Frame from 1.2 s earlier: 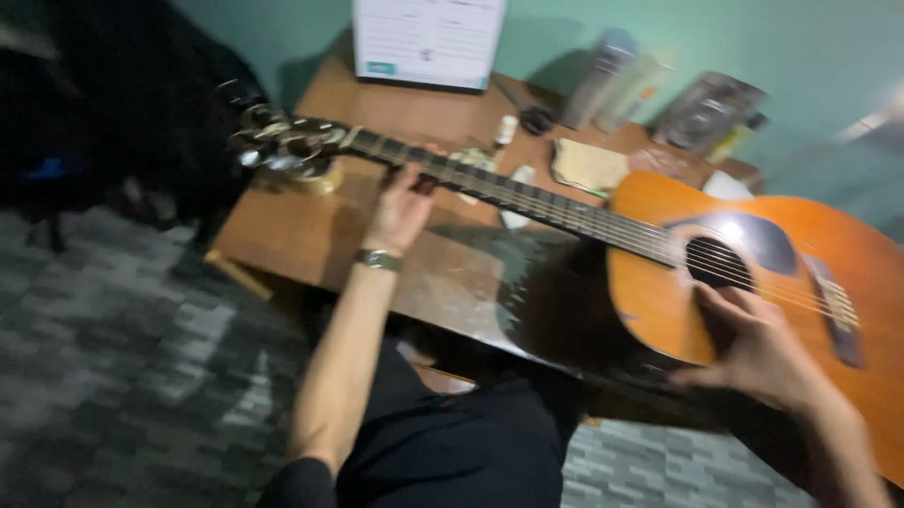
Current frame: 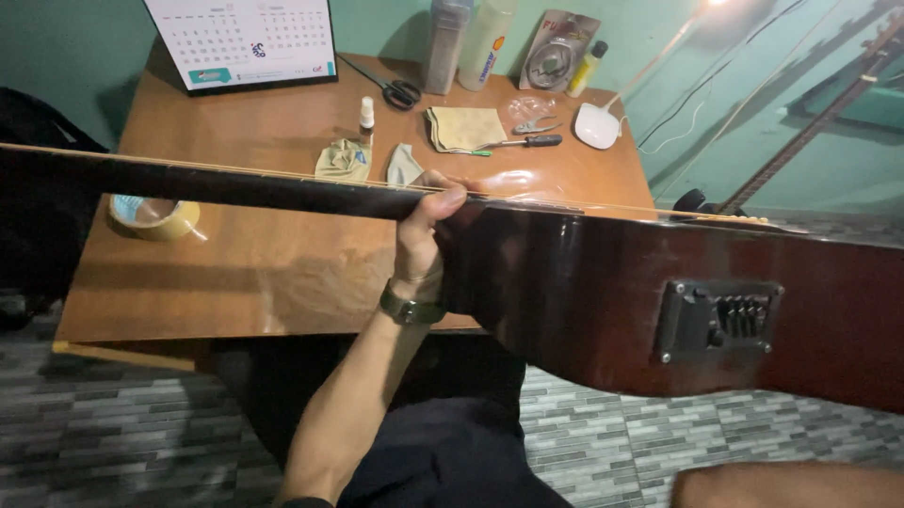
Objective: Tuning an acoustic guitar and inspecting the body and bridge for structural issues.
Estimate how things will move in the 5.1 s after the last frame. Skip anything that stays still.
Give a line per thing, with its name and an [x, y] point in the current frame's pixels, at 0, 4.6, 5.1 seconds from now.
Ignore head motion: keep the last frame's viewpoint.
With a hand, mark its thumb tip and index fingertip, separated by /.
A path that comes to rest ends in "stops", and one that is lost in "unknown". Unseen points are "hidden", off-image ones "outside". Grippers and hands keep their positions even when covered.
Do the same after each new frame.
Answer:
acoustic guitar: [565, 289] [524, 216] [513, 214]
left hand: [455, 193]/[455, 197] [421, 207]/[423, 218] [407, 203]/[402, 212]

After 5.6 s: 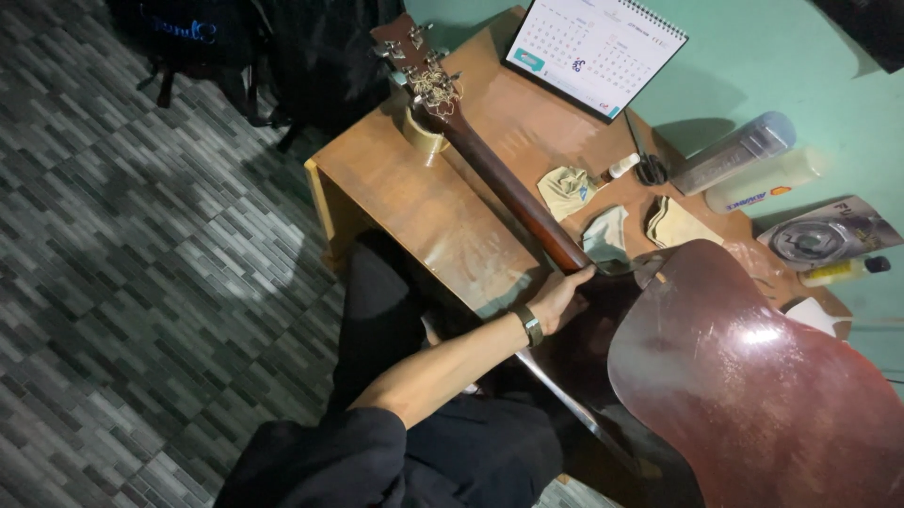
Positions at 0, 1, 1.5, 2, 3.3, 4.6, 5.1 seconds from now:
left hand: [594, 260]/[574, 267] [588, 269]/[582, 278] [543, 243]/[524, 238] [448, 149]/[406, 92] [444, 152]/[409, 112] [444, 155]/[400, 113] [443, 156]/[402, 114]
right hand: outside/[895, 493] outside unknown

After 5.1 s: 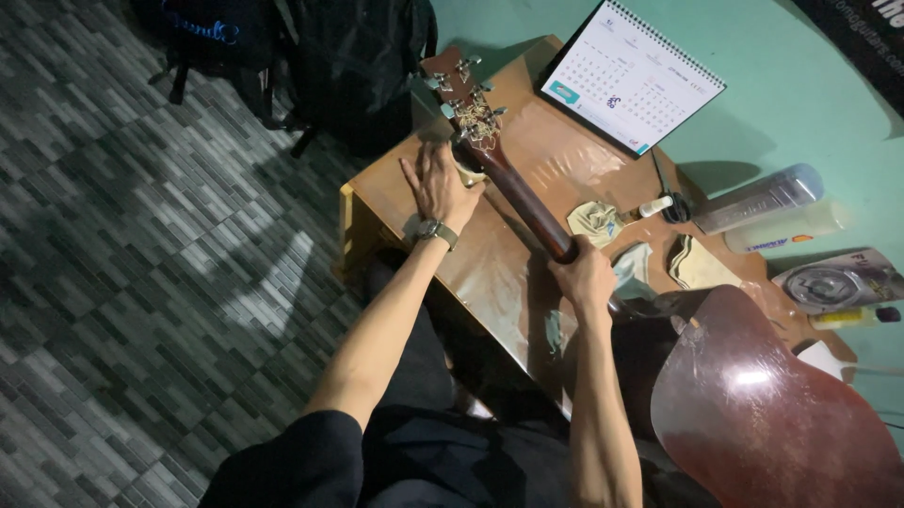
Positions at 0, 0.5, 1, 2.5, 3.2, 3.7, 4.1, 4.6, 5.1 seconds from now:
acoustic guitar: [709, 374] [710, 375] [708, 373] [727, 379] stops
left hand: [481, 184]/[444, 141] [478, 183]/[442, 139] [474, 184]/[435, 136] [553, 262]/[561, 234] [554, 276]/[567, 243] [626, 344]/[637, 303] [673, 434]/[677, 379] [664, 453]/[681, 384] [664, 456]/[685, 387]
right hand: [552, 263]/[568, 245] [552, 264]/[568, 245] [552, 263]/[568, 246] outside outside outside outside outside outside

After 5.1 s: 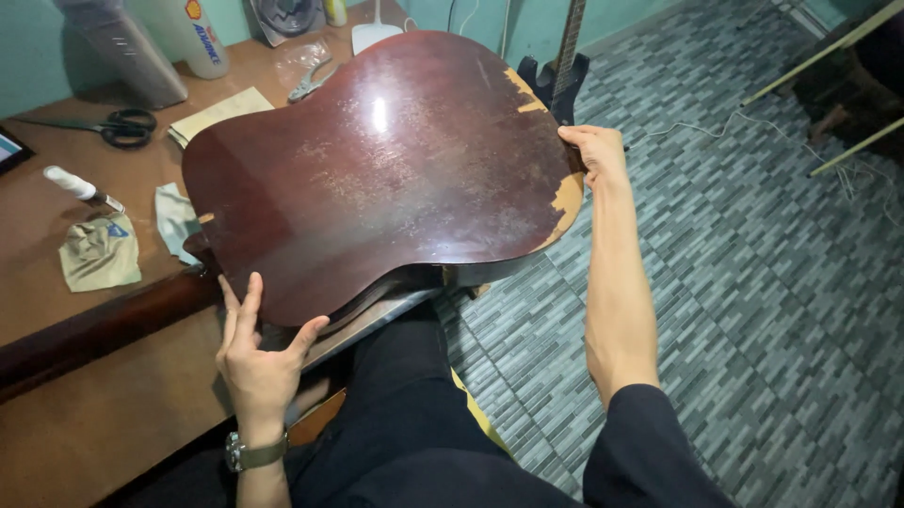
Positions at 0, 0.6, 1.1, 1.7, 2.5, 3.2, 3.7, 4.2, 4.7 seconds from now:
left hand: [324, 322]/[256, 275] [326, 322]/[257, 276] [329, 322]/[256, 280] [223, 212]/[206, 214] [213, 214]/[202, 215] [201, 212]/[193, 217] [200, 213]/[197, 217] [265, 254]/[231, 228] [255, 255]/[222, 225]
right hand: [560, 128]/[560, 132] [545, 105]/[567, 110] [524, 91]/[539, 92] [547, 81]/[563, 108] [565, 134]/[568, 129] [538, 141]/[571, 130] [334, 197]/[365, 137] [410, 79]/[448, 51] [328, 90]/[346, 68]

